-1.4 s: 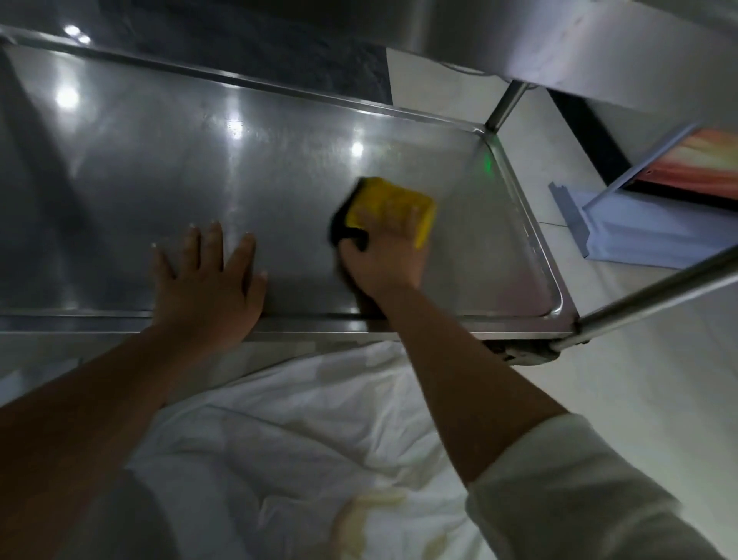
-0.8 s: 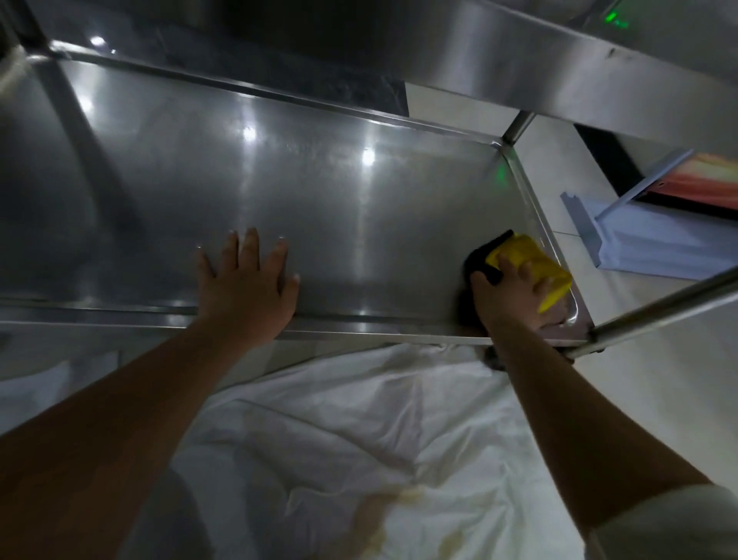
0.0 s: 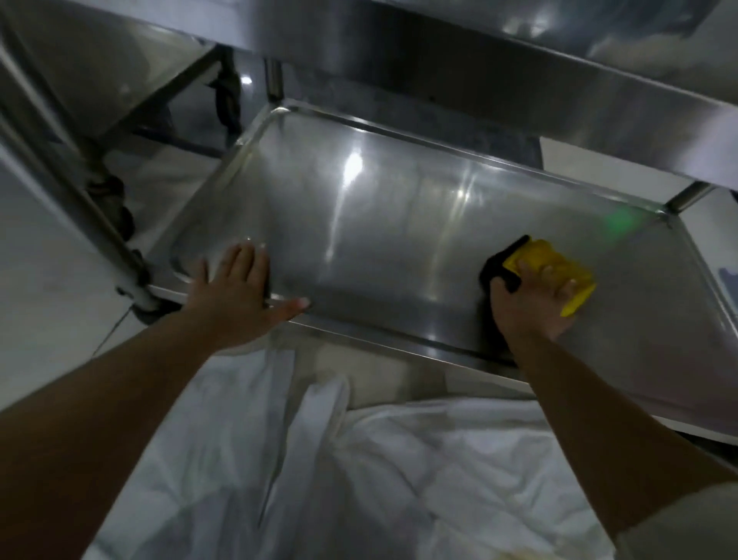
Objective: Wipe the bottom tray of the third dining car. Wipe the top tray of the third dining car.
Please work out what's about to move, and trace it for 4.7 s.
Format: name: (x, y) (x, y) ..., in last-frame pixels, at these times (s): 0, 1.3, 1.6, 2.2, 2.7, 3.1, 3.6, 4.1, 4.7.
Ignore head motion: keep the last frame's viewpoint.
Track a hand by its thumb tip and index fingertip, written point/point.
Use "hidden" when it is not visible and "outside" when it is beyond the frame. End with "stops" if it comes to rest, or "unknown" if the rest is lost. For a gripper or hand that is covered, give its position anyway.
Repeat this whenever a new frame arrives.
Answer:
yellow and black cleaning cloth: (539, 275) (375, 274) (423, 295) (547, 295) (439, 268) (372, 195) (342, 271) (415, 311) hidden
left hand: (307, 297)/(259, 247) (304, 300)/(271, 249) (329, 298)/(267, 255) (344, 300)/(276, 259) (292, 308)/(225, 244) (291, 307)/(225, 241) (288, 302)/(228, 235) (293, 283)/(277, 274) unknown
right hand: (498, 280)/(524, 261) (350, 313)/(353, 271) (418, 337)/(418, 296) (499, 306)/(521, 278) (445, 310)/(438, 270) (335, 213)/(351, 189) (357, 318)/(339, 279) (432, 340)/(415, 303) unknown

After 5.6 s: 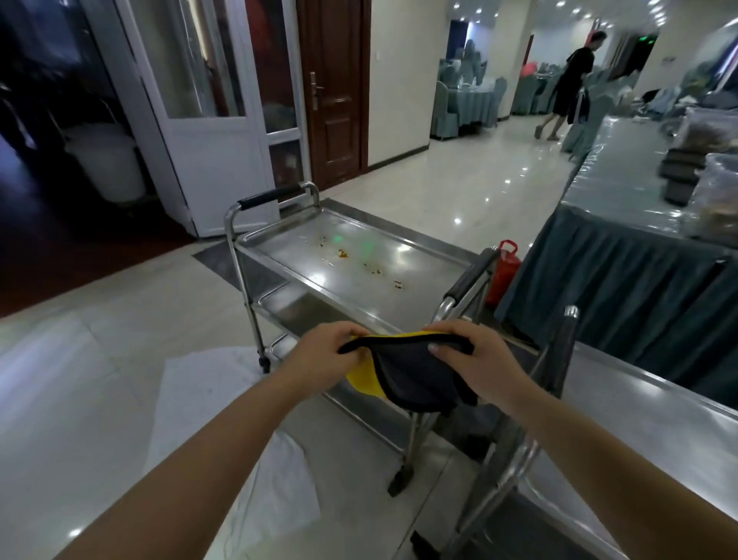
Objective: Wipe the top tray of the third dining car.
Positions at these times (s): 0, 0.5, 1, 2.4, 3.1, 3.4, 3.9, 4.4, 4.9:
yellow and black cleaning cloth: (408, 368) (388, 295) (376, 302) (409, 289) (441, 254) (424, 265) (389, 284) (380, 282) (408, 256)
left hand: (365, 353)/(379, 339) (371, 281)/(363, 279) (377, 285)/(367, 286) (366, 303)/(373, 273) (371, 304)/(381, 268) (371, 302)/(382, 269) (345, 287)/(327, 262) (334, 286)/(314, 265) (341, 288)/(318, 261)
right hand: (430, 345)/(422, 331) (405, 286)/(400, 275) (395, 301)/(394, 295) (394, 293)/(402, 285) (421, 254)/(431, 252) (409, 267)/(411, 261) (373, 288)/(379, 276) (362, 288)/(371, 276) (396, 258)/(398, 254)

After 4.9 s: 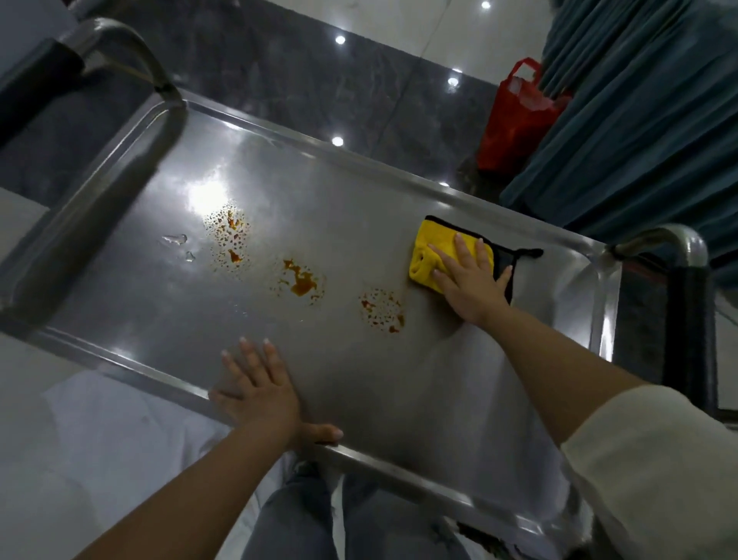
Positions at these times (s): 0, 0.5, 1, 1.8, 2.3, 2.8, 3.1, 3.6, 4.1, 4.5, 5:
yellow and black cleaning cloth: (460, 259) (433, 223) (393, 342) (386, 270) (377, 167) (346, 249) (305, 305) (277, 323) (307, 210) (297, 149) (258, 193)
left hand: (344, 428)/(253, 341) (373, 394)/(272, 324) (355, 389)/(281, 321) (275, 365)/(200, 288) (280, 363)/(205, 286) (282, 358)/(205, 282) (240, 359)/(207, 288) (140, 299)/(113, 250) (147, 302)/(118, 255) (149, 307)/(115, 261) (144, 303)/(116, 258)
right hand: (433, 271)/(430, 247) (409, 232)/(404, 218) (363, 354)/(365, 323) (356, 289)/(362, 253) (348, 181)/(353, 163) (317, 266)/(314, 241) (271, 325)/(277, 289) (239, 347)/(256, 304) (282, 227)/(289, 205) (277, 160)/(288, 147) (239, 202)/(249, 182)

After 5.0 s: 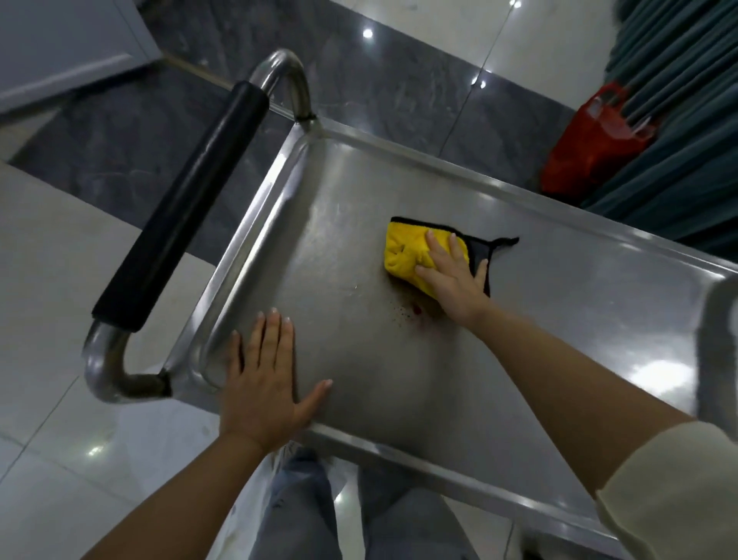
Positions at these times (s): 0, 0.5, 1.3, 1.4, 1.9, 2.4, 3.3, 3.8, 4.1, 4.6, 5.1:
yellow and black cleaning cloth: (435, 256) (417, 379) (383, 251) (387, 226) (360, 159) (350, 255) (320, 308) (320, 159) (318, 164) (389, 368) (504, 422)
left hand: (326, 379)/(284, 322) (301, 372)/(283, 315) (279, 346)/(258, 301) (280, 347)/(260, 302) (280, 333)/(259, 289) (266, 326)/(258, 284) (253, 312)/(241, 270) (255, 307)/(241, 268) (255, 303)/(243, 266) (269, 327)/(280, 296) (352, 370)/(345, 310)
right hand: (417, 267)/(419, 240) (382, 396)/(385, 361) (357, 276)/(353, 239) (359, 250)/(356, 216) (327, 174)/(331, 150) (320, 281)/(318, 243) (288, 335)/(287, 294) (293, 182)/(291, 150) (290, 187)/(290, 157) (359, 392)/(365, 350) (454, 407)/(489, 381)

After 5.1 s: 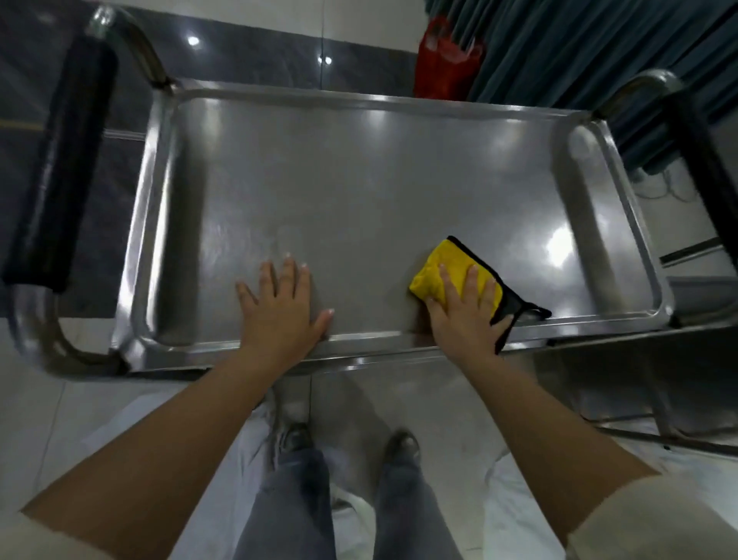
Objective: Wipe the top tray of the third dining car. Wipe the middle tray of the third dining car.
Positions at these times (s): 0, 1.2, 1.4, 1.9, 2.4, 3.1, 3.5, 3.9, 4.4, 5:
yellow and black cleaning cloth: (466, 288) (609, 325) (599, 354) (616, 477) (617, 470) (497, 339) (485, 340) (508, 334) (490, 329) (475, 318)
left hand: (330, 305)/(300, 260) (456, 322)/(434, 278) (463, 364)/(444, 323) (476, 443)/(460, 393) (480, 446)/(452, 403) (436, 354)/(423, 329) (446, 335)/(440, 309) (446, 340)/(438, 309) (437, 332)/(431, 304) (441, 335)/(433, 306)
right hand: (425, 296)/(443, 264) (583, 340)/(578, 312) (600, 364)/(592, 345) (611, 439)/(604, 422) (609, 432)/(603, 412) (497, 347)/(498, 329) (475, 346)/(476, 326) (506, 322)/(511, 307) (482, 337)/(481, 314) (465, 322)/(467, 302)

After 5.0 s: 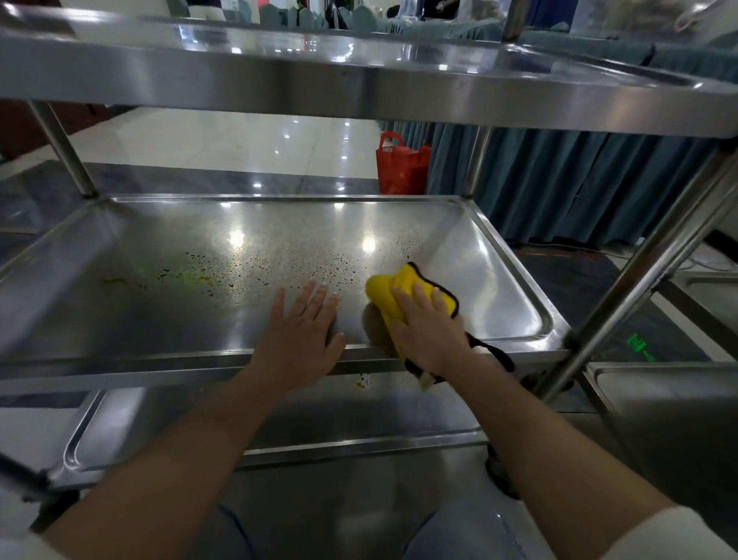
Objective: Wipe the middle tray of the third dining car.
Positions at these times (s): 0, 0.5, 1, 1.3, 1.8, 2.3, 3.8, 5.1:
yellow and black cleaning cloth: (414, 309) (502, 312) (483, 317) (490, 311) (259, 308) (393, 300) (18, 303) (452, 290)
left hand: (344, 331)/(335, 290) (343, 331)/(331, 292) (337, 331)/(322, 290) (207, 331)/(177, 307) (191, 343)/(157, 298) (99, 342)/(33, 324) (39, 365)/outside (282, 327)/(268, 300)
right hand: (395, 314)/(396, 285) (478, 311)/(485, 292) (471, 323)/(475, 294) (467, 313)/(476, 303) (235, 329)/(238, 296) (366, 301)/(382, 291) outside (438, 297)/(441, 274)

